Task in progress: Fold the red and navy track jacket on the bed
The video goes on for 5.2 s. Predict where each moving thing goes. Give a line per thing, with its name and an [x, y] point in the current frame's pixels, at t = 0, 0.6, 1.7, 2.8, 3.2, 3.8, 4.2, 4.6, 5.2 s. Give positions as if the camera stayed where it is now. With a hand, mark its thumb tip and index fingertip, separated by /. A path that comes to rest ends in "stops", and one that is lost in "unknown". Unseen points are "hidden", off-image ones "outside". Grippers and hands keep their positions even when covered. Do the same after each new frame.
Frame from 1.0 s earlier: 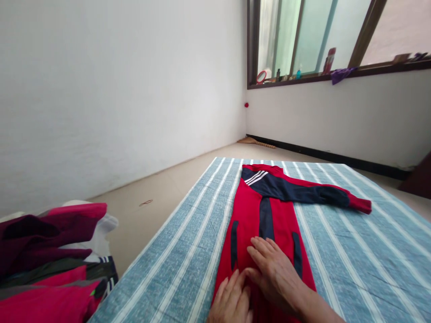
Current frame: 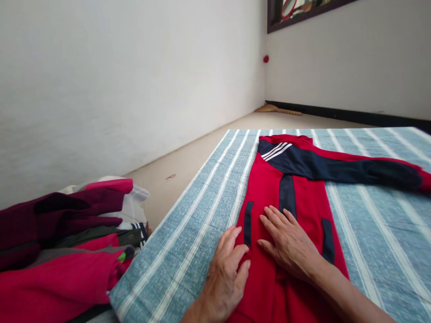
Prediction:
left hand: [240, 259]/[251, 255] [241, 261]/[250, 261] [243, 257]/[253, 260] [240, 257]/[251, 259] [245, 257]/[255, 261] [248, 266]/[252, 262] [251, 268]/[250, 264] [252, 262]/[246, 261] [249, 259]/[249, 261]

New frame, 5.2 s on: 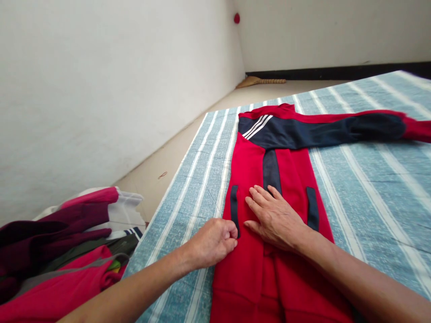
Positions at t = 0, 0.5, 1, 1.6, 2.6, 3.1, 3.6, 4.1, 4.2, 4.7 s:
left hand: [235, 245]/[236, 247] [237, 242]/[234, 248] [230, 240]/[230, 242] [226, 244]/[228, 243] [238, 269]/[238, 243] [234, 274]/[238, 254] [232, 273]/[238, 260] [223, 249]/[233, 245] [224, 248]/[235, 244] [233, 250]/[239, 247]

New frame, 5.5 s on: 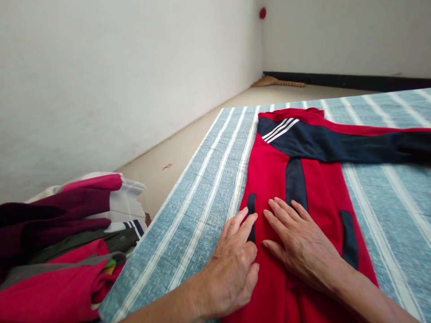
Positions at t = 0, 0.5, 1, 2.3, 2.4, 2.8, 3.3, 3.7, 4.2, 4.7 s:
left hand: [249, 267]/[255, 269] [246, 268]/[252, 270] [248, 267]/[254, 270] [244, 262]/[251, 262] [244, 261]/[250, 263] [248, 261]/[245, 213] [251, 263]/[240, 210] [244, 267]/[247, 219] [250, 218]/[255, 201] [248, 209]/[253, 193]

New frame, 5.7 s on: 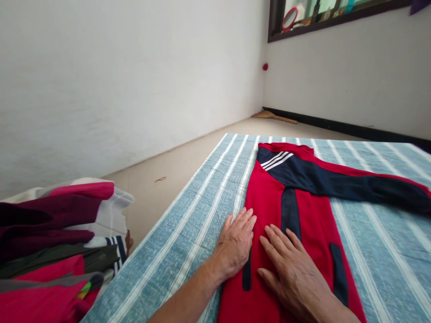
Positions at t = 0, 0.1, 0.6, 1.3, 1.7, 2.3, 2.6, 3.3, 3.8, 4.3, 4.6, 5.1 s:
left hand: [249, 233]/[258, 218] [249, 233]/[258, 218] [245, 227]/[253, 214] [245, 229]/[254, 216] [246, 229]/[255, 218] [242, 227]/[252, 218] [240, 225]/[250, 217] [241, 223]/[248, 215] [244, 220]/[249, 212] [244, 212]/[246, 200] [245, 210]/[246, 199] [250, 212]/[250, 204]
right hand: [265, 266]/[258, 240] [266, 266]/[258, 241] [266, 266]/[259, 240] [265, 266]/[259, 240] [265, 266]/[259, 240] [262, 265]/[256, 239] [249, 267]/[252, 236] [245, 267]/[250, 233] [250, 263]/[253, 232] [257, 251]/[264, 232] stops

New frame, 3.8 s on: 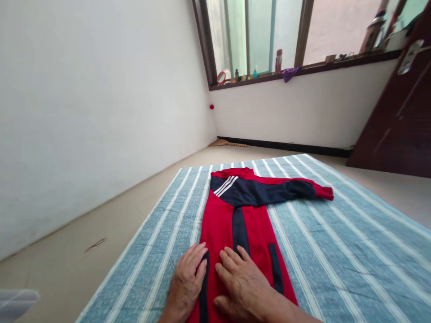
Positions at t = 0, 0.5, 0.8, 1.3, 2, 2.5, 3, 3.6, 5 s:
left hand: [203, 261]/[208, 249] [205, 251]/[207, 237] [206, 248]/[207, 236] [209, 249]/[210, 240] [210, 251]/[211, 242] [208, 253]/[210, 243] [203, 259]/[208, 247] [203, 260]/[208, 249] [248, 205]/[239, 196]
right hand: [211, 308]/[213, 270] [216, 289]/[223, 264] [216, 289]/[223, 264] [217, 289]/[222, 262] [217, 292]/[224, 265] [216, 294]/[223, 268] [211, 302]/[220, 277] [213, 304]/[218, 278] [211, 277]/[208, 273]

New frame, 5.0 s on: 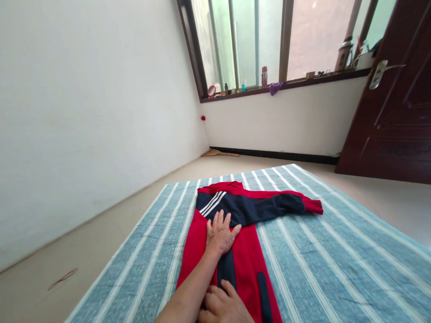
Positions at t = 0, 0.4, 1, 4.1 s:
red and navy track jacket: [230, 247] [230, 247] [224, 235] [230, 262]

